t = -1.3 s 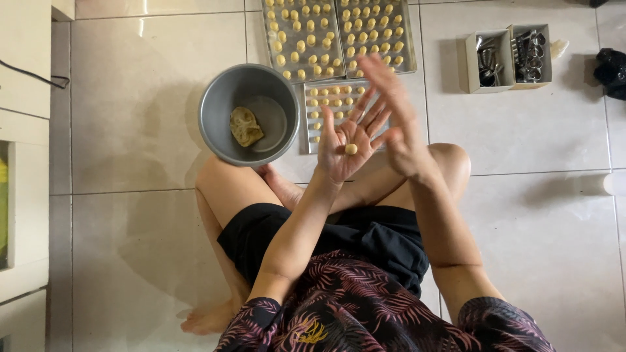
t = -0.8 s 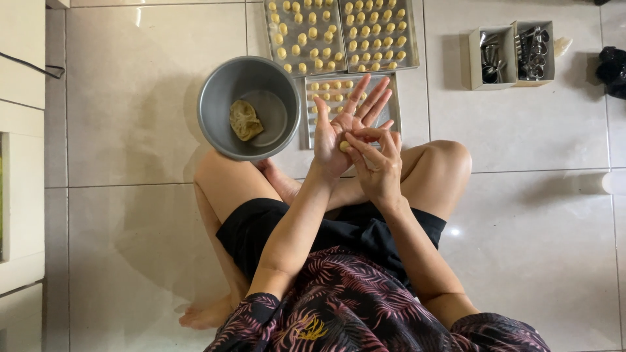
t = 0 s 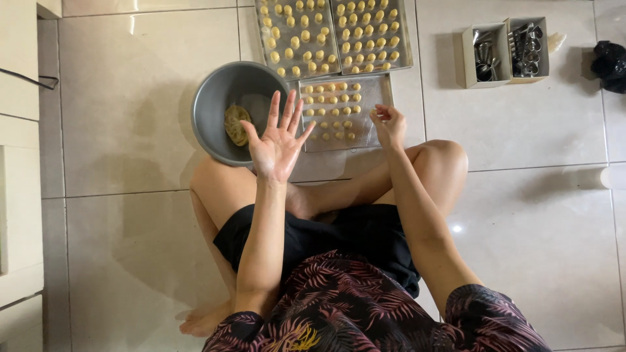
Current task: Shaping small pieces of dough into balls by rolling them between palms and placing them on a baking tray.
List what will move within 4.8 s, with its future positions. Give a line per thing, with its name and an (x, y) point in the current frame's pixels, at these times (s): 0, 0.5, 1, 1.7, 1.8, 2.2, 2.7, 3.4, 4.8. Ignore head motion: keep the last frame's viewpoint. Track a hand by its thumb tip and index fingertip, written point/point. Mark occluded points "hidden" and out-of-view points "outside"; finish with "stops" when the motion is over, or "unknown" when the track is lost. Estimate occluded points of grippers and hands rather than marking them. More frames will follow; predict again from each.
small yellow dough ball: (377, 114) (359, 117) (353, 127) stops
small yellow dough ball: hidden hidden hidden hidden hidden hidden hidden (302, 133) (334, 181)
large lump of yellow dough: (236, 124) (236, 124) (244, 122) (240, 121) (241, 121) (239, 122) (243, 126) (242, 122) (226, 149)
left hand: (237, 118)/(276, 91) (226, 127)/(264, 100) (252, 135)/(244, 112) (245, 134)/(248, 129) (245, 134)/(247, 130) (242, 135)/(247, 134) (244, 137)/(244, 135) (246, 134)/(249, 127) (331, 181)/(329, 176)
right hand: (369, 115)/(375, 106) (359, 123)/(359, 116) (291, 121)/(284, 107) (257, 129)/(256, 128) (260, 132)/(257, 130) (256, 132)/(254, 131) (258, 142)/(258, 140) (308, 134)/(309, 130) (342, 176)/(353, 159)

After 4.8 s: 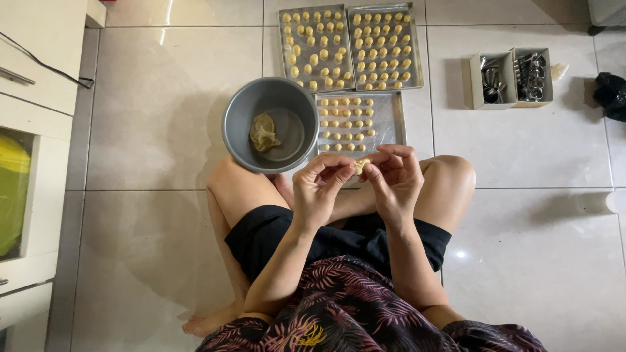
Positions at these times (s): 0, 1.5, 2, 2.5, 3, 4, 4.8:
right hand: (366, 163)/(378, 147) (369, 160)/(372, 153) (357, 167)/(362, 161) (353, 169)/(357, 164) (356, 165)/(359, 163) (359, 164)/(361, 162) (365, 160)/(364, 160)

